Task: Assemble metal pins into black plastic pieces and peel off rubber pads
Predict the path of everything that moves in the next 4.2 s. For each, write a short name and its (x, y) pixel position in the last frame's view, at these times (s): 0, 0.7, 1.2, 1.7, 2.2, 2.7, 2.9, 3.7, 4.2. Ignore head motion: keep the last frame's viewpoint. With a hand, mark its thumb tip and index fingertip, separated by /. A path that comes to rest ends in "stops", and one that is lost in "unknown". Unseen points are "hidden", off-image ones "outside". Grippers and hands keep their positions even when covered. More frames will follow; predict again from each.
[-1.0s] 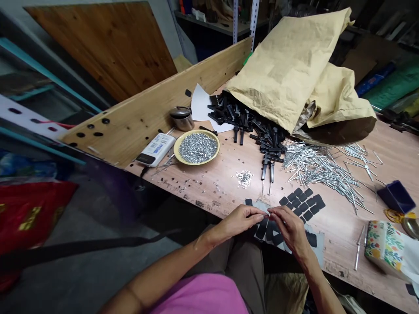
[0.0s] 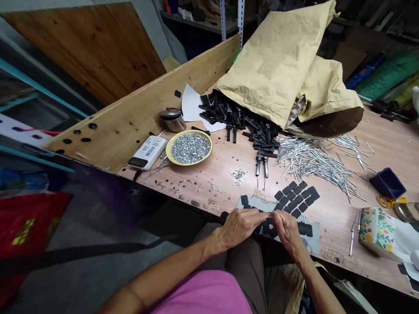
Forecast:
black plastic piece with metal pin: (267, 217) (270, 220) (268, 224) (297, 209) (295, 208) (301, 202) (309, 199) (296, 200) hidden
left hand: (263, 219)/(272, 216) (269, 221)/(276, 220) (282, 206)/(279, 201) (286, 204)/(284, 197) (239, 200)/(236, 192) (242, 201)/(239, 192) (242, 201)/(239, 193) (242, 201)/(240, 192) (241, 200)/(241, 190)
right hand: (275, 213)/(273, 227) (276, 212)/(276, 222) (272, 214)/(267, 209) (297, 210)/(293, 209) (300, 203)/(298, 207) (302, 204)/(300, 206) (308, 197)/(307, 200) (296, 201)/(295, 206) (324, 254)/(323, 256)

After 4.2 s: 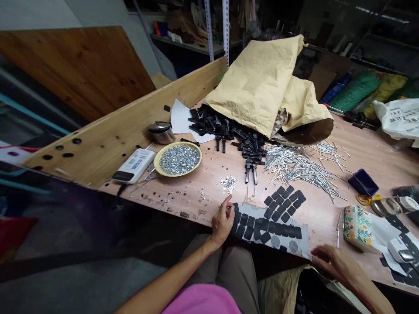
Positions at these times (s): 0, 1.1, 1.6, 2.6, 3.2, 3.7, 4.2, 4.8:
black plastic piece with metal pin: (255, 175) (256, 220) (212, 213) (236, 203) (245, 212) (248, 215) (252, 218) (257, 217)
left hand: (230, 207)/(230, 197) (248, 219)/(256, 220) (219, 195)/(220, 196) (236, 198)/(242, 196) (245, 212)/(251, 209) (246, 215)/(252, 214) (249, 219)/(258, 214) (254, 217)/(262, 213)
right hand: (311, 251)/(311, 254) (252, 212)/(262, 226) (235, 186)/(235, 188) (242, 193)/(240, 197) (251, 207)/(247, 208) (255, 212)/(248, 211) (257, 212)/(255, 215) (265, 211)/(259, 210)

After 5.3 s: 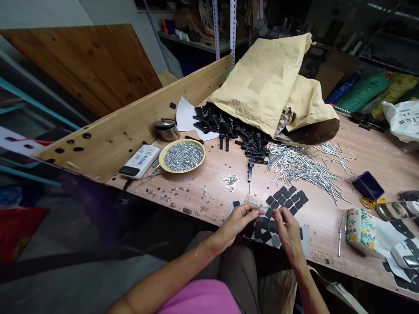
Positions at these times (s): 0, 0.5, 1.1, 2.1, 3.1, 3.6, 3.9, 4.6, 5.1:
black plastic piece with metal pin: (252, 223) (264, 219) (285, 213) (300, 199) (289, 205) hidden hidden hidden hidden
black plastic piece with metal pin: (250, 172) (250, 172) (250, 172) (250, 172) (250, 172) (250, 172) (250, 172) (247, 205) (219, 212)
left hand: (263, 212)/(265, 213) (271, 209)/(271, 210) (230, 205)/(226, 193) (231, 205)/(228, 194) (232, 205)/(230, 194) (232, 204)/(231, 193) (229, 202)/(230, 192) (235, 204)/(241, 206) (227, 186)/(229, 193)
right hand: (272, 210)/(270, 220) (269, 216)/(266, 219) (289, 207)/(288, 212) (296, 198)/(294, 205) (289, 202)/(287, 209) (307, 249)/(305, 247) (249, 183)/(251, 187) (243, 189)/(244, 204) (241, 175)/(239, 178)

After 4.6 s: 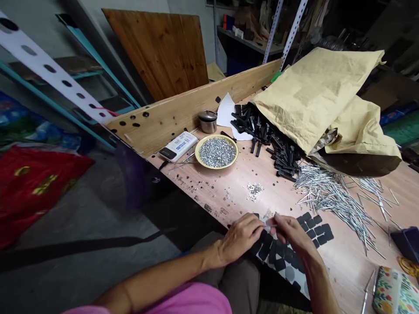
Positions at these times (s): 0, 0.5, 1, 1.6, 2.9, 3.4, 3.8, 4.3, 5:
black plastic piece with metal pin: (268, 225) (239, 223) (250, 218) (266, 228) (275, 225) (270, 230) (278, 235) (283, 240) (283, 241)
left hand: (260, 225)/(265, 227) (257, 202)/(253, 207) (263, 210)/(265, 208) (277, 230)/(278, 222) (281, 228)/(287, 219) (282, 229)/(286, 224) (286, 235)/(287, 239) (285, 242)/(291, 244) (289, 243)/(293, 248)
right hand: (273, 211)/(268, 226) (266, 189)/(262, 191) (272, 202)/(274, 202) (282, 229)/(279, 225) (289, 225)/(287, 218) (291, 225)/(284, 221) (292, 235)/(286, 234) (300, 240)/(293, 244) (297, 241)/(288, 237)

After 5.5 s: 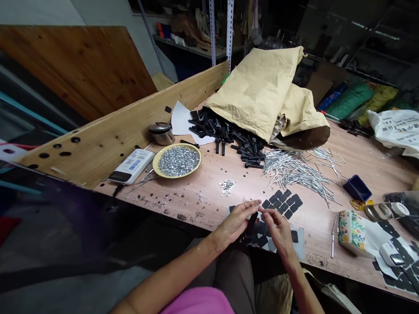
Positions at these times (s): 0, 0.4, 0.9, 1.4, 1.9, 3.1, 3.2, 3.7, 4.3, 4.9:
black plastic piece with metal pin: (251, 222) (260, 220) (294, 205) (290, 207) (284, 211) (282, 210) (282, 210) (326, 258) hidden hidden
left hand: (262, 208)/(262, 206) (265, 200)/(265, 200) (260, 204)/(257, 195) (227, 207)/(223, 197) (228, 208)/(225, 197) (229, 209)/(228, 197) (229, 209)/(228, 197) (228, 211)/(228, 196) (227, 210)/(231, 201) (222, 189)/(225, 184)
right hand: (264, 212)/(261, 215) (261, 218)/(260, 209) (295, 202)/(290, 204) (289, 207)/(285, 213) (282, 212)/(280, 217) (285, 206)/(285, 212) (282, 210)/(281, 214) (323, 257)/(323, 255) (280, 253)/(280, 247) (259, 162)/(254, 166)

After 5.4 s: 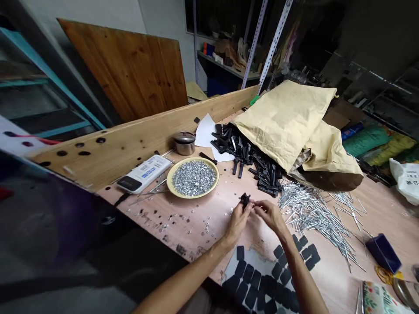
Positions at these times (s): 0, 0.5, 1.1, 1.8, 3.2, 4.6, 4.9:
bunch of black plastic pieces: (245, 201) (246, 192) (246, 197) (248, 194) (247, 192) (265, 218) (273, 247)
thin metal pin: hidden hidden hidden hidden hidden (298, 222) (299, 250)
left hand: (253, 202)/(254, 202) (256, 191)/(255, 197) (258, 194)/(257, 194) (256, 192)/(256, 189) (254, 189)/(255, 194) (276, 232)/(273, 224) (280, 262)/(278, 247)
right hand: (256, 205)/(252, 206) (268, 199)/(268, 199) (271, 185)/(270, 187) (273, 177)/(273, 174) (249, 205)/(251, 197) (299, 215)/(295, 216) (309, 251)/(322, 245)

